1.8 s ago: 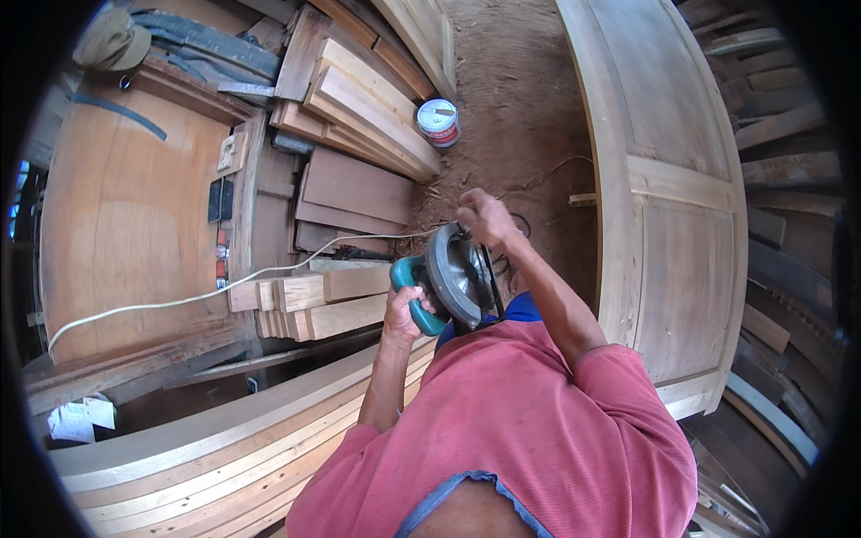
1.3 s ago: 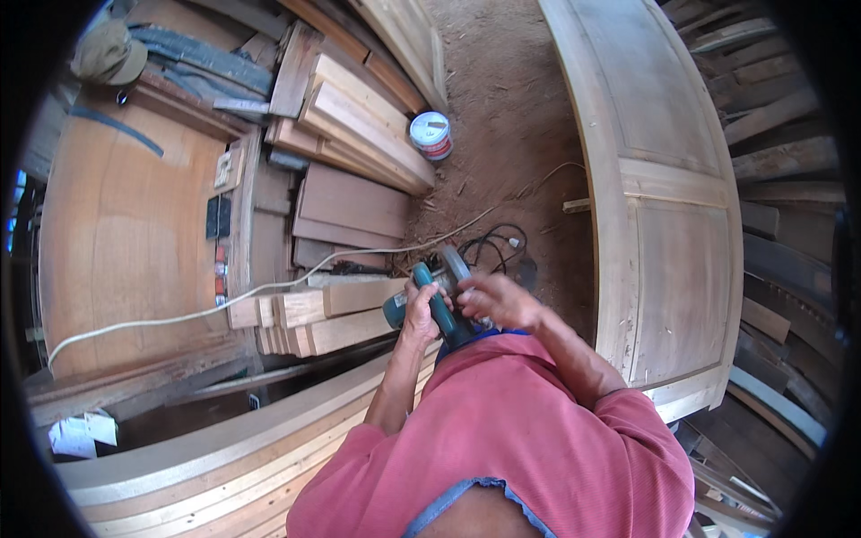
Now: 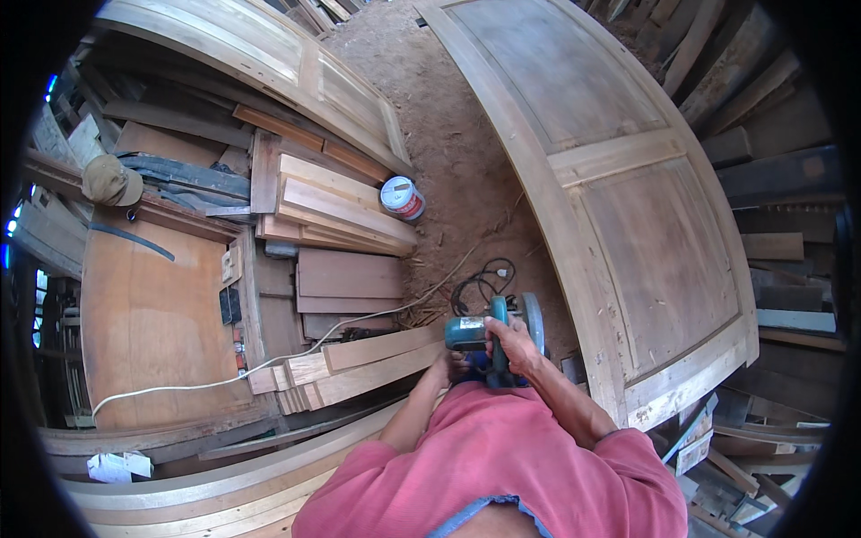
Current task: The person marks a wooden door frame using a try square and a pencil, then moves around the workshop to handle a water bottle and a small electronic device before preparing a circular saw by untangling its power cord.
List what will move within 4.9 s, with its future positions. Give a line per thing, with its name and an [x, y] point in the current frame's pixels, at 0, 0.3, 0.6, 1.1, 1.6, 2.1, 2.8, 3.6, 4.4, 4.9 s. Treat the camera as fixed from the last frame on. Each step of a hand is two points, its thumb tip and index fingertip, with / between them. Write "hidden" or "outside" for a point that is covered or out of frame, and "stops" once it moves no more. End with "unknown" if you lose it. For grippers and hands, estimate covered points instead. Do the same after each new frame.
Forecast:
teal circular saw: [495, 336] [497, 331] [515, 341] [510, 364] [520, 412] [534, 443] [531, 458] [539, 454] [654, 449] [702, 355]
black power cord with white plug: [482, 285] [477, 285] [428, 309] [425, 255] [440, 239] [519, 292] [525, 312] [493, 284] [490, 263] [480, 284]
left hand: [453, 341]/[464, 351] [445, 301]/[458, 310] [392, 262]/[410, 269] [394, 188]/[421, 193] [440, 176]/[461, 186] [580, 264]/[571, 272] [593, 305]/[586, 313] [523, 247]/[535, 265] [491, 205]/[499, 212] [454, 232]/[461, 240]
right hand: [489, 320]/[492, 327] [494, 321]/[494, 321] [508, 328]/[509, 333] [516, 352]/[510, 365] [527, 406]/[520, 414] [540, 439]/[534, 443] [539, 455]/[529, 459] [547, 453]/[539, 457] [663, 453]/[662, 452] [701, 350]/[712, 348]

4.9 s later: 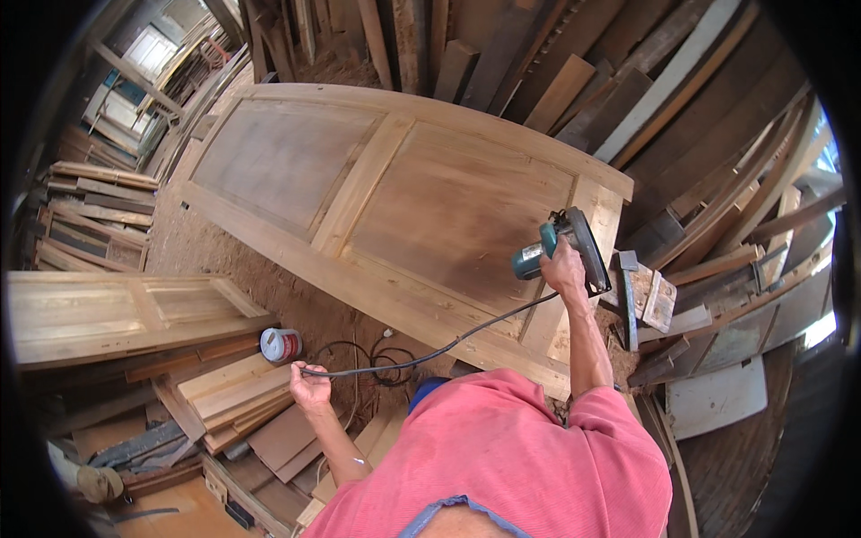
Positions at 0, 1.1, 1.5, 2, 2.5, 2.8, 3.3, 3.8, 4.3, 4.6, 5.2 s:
teal circular saw: [561, 252] [538, 266] stops
black power cord with white plug: [352, 371] [352, 359] [369, 318] [323, 372] [288, 416] [342, 412] [330, 398] [317, 344] [294, 300] [333, 291] [391, 305]
left hand: [289, 364]/[296, 365] [303, 330]/[305, 330] [417, 378]/[420, 366] [258, 403]/[264, 378] [252, 388]/[267, 387] [324, 393]/[348, 386] [291, 348]/[300, 349] [301, 345]/[327, 336] [331, 343]/[340, 347] [342, 356]/[350, 347] [269, 349]/[270, 341]
right hand: [545, 258]/[558, 243] [516, 280]/[537, 265] [372, 303]/[370, 321] [356, 372]/[350, 378] [306, 331]/[308, 338] [310, 360]/[314, 371] [349, 367]/[348, 376] [320, 350]/[321, 360] [303, 279]/[297, 299] [306, 230]/[305, 237] [395, 261]/[393, 268]

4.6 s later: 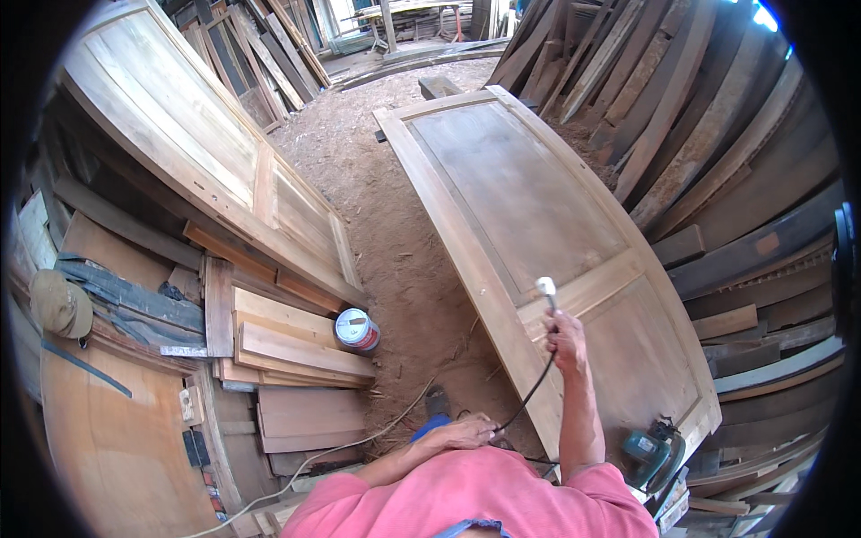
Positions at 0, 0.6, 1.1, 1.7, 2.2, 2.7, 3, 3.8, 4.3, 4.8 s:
black power cord with white plug: [538, 381] [533, 405] [535, 380] [484, 360] [486, 364] [518, 384] [462, 317] [421, 284] [436, 281] [420, 324]
cream power strip with extension cable: [504, 345] [504, 345] [504, 345] [504, 345] [507, 339] [460, 331] [445, 328] [454, 350] [451, 320] [415, 327]
left hand: [494, 435]/[499, 428] [399, 360]/[399, 350] [428, 381]/[428, 378] [436, 390]/[428, 387] [447, 391]/[441, 393] [435, 376]/[433, 379] [422, 326]/[417, 329] [399, 319]/[397, 305] [434, 320]/[438, 324] [334, 237]/[344, 237]
right hand: [560, 313]/[549, 316] [566, 375]/[559, 379] [552, 320]/[555, 325] [551, 324]/[555, 320] [555, 323]/[564, 315] [535, 324]/[542, 325] [463, 311]/[460, 318] [399, 273]/[404, 288] [418, 240]/[421, 253] [415, 321]/[407, 321]

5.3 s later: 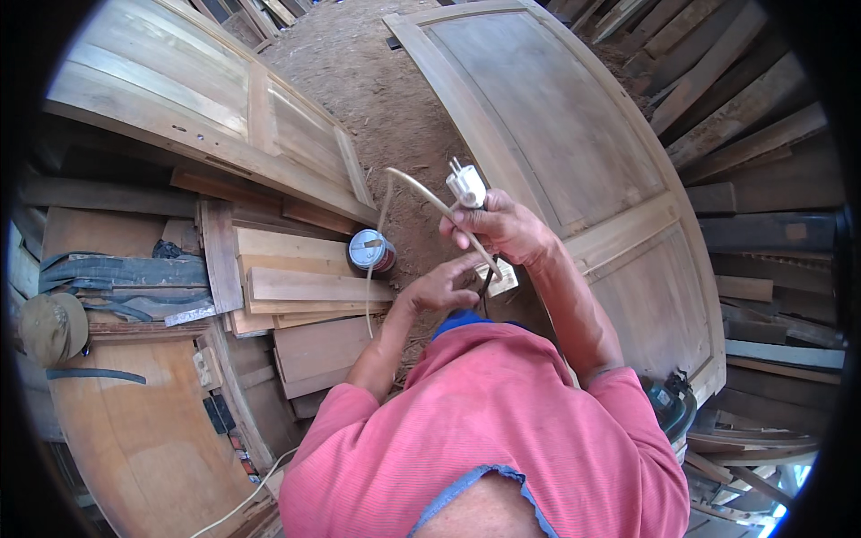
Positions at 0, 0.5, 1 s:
black power cord with white plug: [480, 249] [496, 223] [477, 293]
cream power strip with extension cable: [499, 277] [501, 308] [466, 221]
left hand: [477, 300]/[485, 259] [497, 336]/[514, 303] [442, 205]/[462, 196]
right hand: [455, 218]/[449, 233] [477, 191]/[468, 204] [483, 258]/[468, 258]

